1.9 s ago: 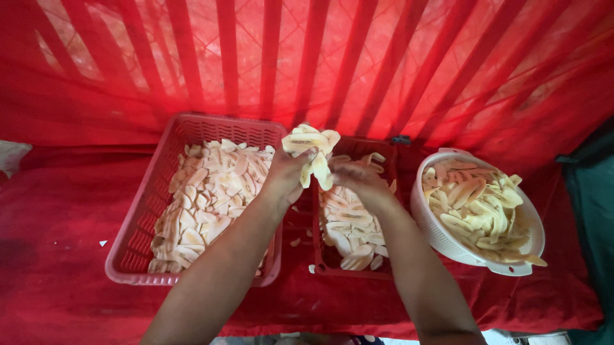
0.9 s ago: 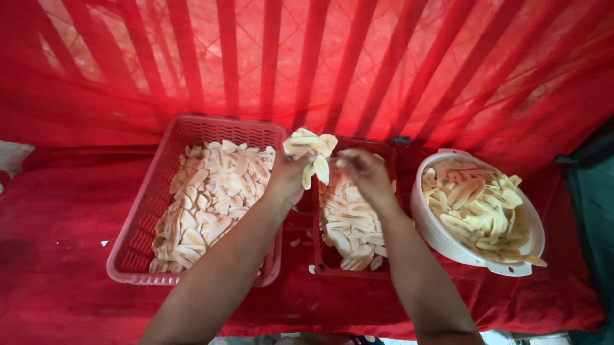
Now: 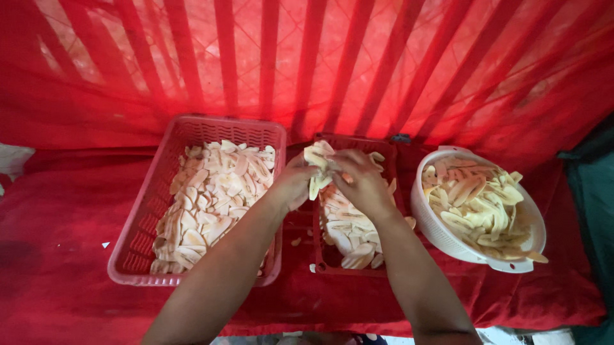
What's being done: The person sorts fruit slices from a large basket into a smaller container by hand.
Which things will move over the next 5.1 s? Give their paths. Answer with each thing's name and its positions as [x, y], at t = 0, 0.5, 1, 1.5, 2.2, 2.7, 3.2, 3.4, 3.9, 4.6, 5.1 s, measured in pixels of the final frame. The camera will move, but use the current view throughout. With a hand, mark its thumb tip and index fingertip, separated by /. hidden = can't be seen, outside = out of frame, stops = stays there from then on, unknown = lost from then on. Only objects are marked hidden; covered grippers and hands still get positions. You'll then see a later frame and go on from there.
bunch of banana slices: [319, 165] [322, 173] [326, 178] [325, 183] [333, 180] [329, 178] [330, 175] [327, 176] [320, 169] [327, 172] [320, 171]
left hand: [322, 169]/[331, 155] [326, 175]/[336, 166] [332, 170]/[344, 162] [332, 169]/[344, 164] [327, 166]/[338, 154] [329, 167]/[337, 163] [330, 179]/[338, 161] [330, 179]/[339, 163] [320, 160]/[325, 155] [330, 171]/[331, 162] [327, 168]/[335, 157]
right hand: [331, 176]/[329, 158] [333, 177]/[332, 152] [337, 173]/[340, 163] [335, 180]/[328, 172] [352, 169]/[346, 162] [352, 164]/[351, 150] [343, 169]/[345, 155] [341, 167]/[341, 153] [343, 167]/[338, 159] [345, 165]/[343, 153] [372, 152]/[370, 145]

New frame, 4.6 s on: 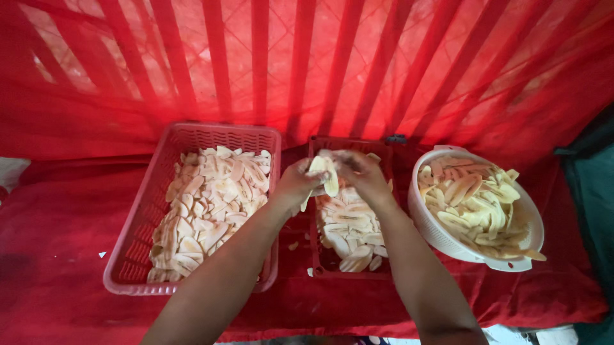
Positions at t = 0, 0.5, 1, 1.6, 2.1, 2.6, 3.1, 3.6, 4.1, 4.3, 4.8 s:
bunch of banana slices: [322, 175] [316, 175] [312, 160] [314, 159] [322, 165] [320, 164] [302, 151] [334, 169] hidden hidden hidden
left hand: [325, 174]/[326, 166] [322, 171]/[330, 160] [308, 158]/[316, 142] [307, 157]/[313, 143] [319, 167]/[325, 155] [317, 164]/[323, 153] [303, 153]/[305, 140] [331, 174]/[322, 148] [198, 206]/[189, 184] [195, 220]/[177, 210] [207, 219]/[188, 208]
right hand: [340, 168]/[338, 156] [366, 154]/[364, 148] [310, 191]/[319, 161] [358, 154]/[352, 146] [341, 168]/[342, 164] [334, 170]/[336, 160] [364, 152]/[370, 146] [349, 163]/[345, 155] [359, 161]/[357, 152] [355, 161]/[353, 153] [350, 162]/[348, 156]

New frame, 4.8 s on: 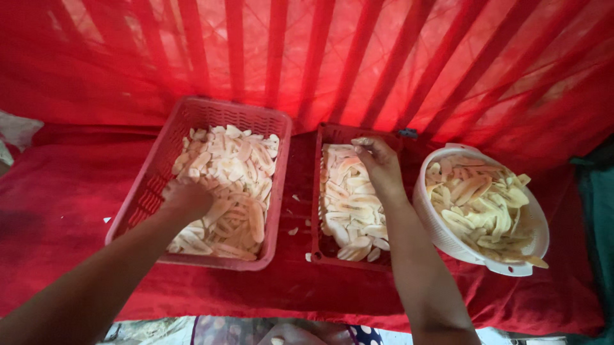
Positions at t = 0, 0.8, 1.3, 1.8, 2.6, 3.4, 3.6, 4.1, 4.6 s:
bunch of banana slices: hidden hidden [245, 155] [310, 141] [313, 149] [320, 155] [322, 158] [323, 160] [326, 162]
left hand: [210, 196]/[192, 184] [193, 225]/[190, 203] [249, 144]/[255, 136] [297, 125]/[312, 121] [311, 132]/[315, 124] [330, 146]/[323, 131] [329, 147]/[326, 131] [330, 156]/[325, 136] [331, 159]/[329, 139]
right hand: [357, 149]/[356, 143] [360, 147]/[358, 143] [346, 153]/[344, 149] [337, 160]/[336, 140] [337, 160]/[328, 147] [333, 161]/[334, 151] [331, 162]/[334, 143] [335, 157]/[335, 144] [335, 159]/[342, 153]

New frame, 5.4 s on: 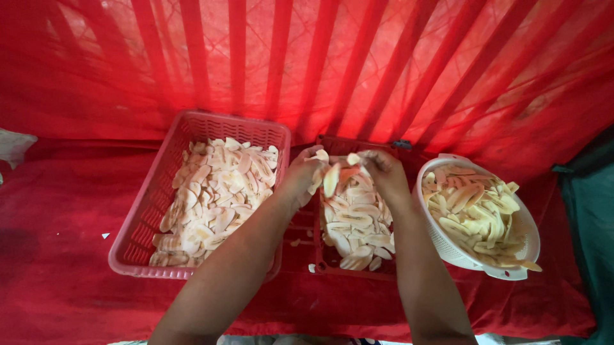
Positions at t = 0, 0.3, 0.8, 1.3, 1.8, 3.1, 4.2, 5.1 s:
bunch of banana slices: [322, 170] [321, 167] [308, 156] [307, 155] [325, 170] [340, 172] [319, 165] hidden
left hand: [321, 161]/[323, 148] [327, 167]/[326, 152] [307, 151]/[305, 133] [300, 149]/[302, 131] [328, 178]/[329, 144] [338, 188]/[341, 153] [323, 152]/[326, 128] [216, 163]/[210, 156]
right hand: [362, 160]/[360, 157] [363, 161]/[361, 151] [360, 164]/[365, 156] [334, 207]/[329, 191] [335, 176]/[336, 158] [346, 169]/[344, 157] [376, 157]/[367, 161] [356, 172]/[357, 166]

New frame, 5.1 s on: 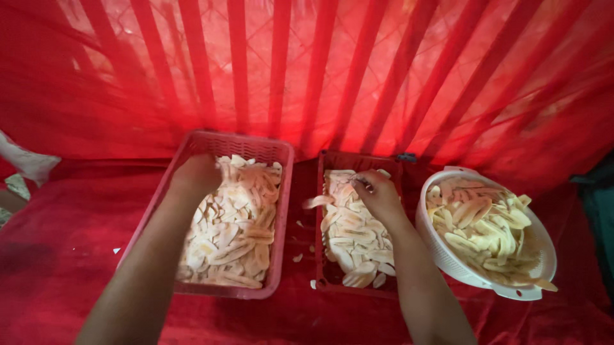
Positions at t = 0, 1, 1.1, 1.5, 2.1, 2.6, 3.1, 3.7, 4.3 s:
bunch of banana slices: hidden hidden hidden [212, 154] [317, 174] [323, 179] [322, 173] [325, 176] [329, 180]
single banana slice: [319, 201] [319, 199] [321, 199] [337, 187] hidden hidden hidden hidden hidden
left hand: [218, 176]/[213, 170] [222, 187]/[210, 184] [217, 185]/[208, 184] [212, 165]/[211, 159] [318, 168]/[321, 159] [326, 175]/[330, 167] [323, 170]/[324, 163] [327, 171]/[329, 165] [324, 175]/[335, 164]
right hand: [353, 184]/[355, 178] [323, 206]/[317, 184] [326, 204]/[319, 185] [345, 190]/[339, 183] [339, 191]/[343, 174] [330, 192]/[334, 174] [331, 195]/[335, 184] [345, 184]/[344, 178] [362, 181]/[357, 171]

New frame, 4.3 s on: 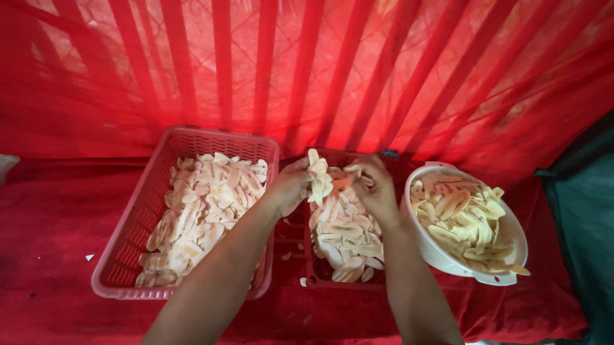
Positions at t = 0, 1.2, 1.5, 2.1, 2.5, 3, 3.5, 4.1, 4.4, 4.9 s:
bunch of banana slices: [319, 178] [324, 183] [324, 183] [327, 182] [326, 184] [328, 193] [331, 192] [325, 183] [320, 185] [322, 188]
left hand: [314, 173]/[324, 161] [321, 174]/[331, 170] [322, 177]/[331, 170] [323, 180]/[332, 169] [327, 179]/[334, 171] [332, 188]/[338, 176] [334, 187]/[343, 177] [321, 178]/[330, 162] [316, 176]/[326, 167] [320, 182]/[325, 173]
right hand: [352, 178]/[346, 169] [334, 183]/[331, 170] [335, 183]/[330, 170] [347, 175]/[347, 167] [346, 173]/[344, 164] [350, 172]/[348, 164] [353, 170]/[352, 165] [365, 161]/[366, 158] [365, 161]/[366, 156] [330, 187]/[329, 171]

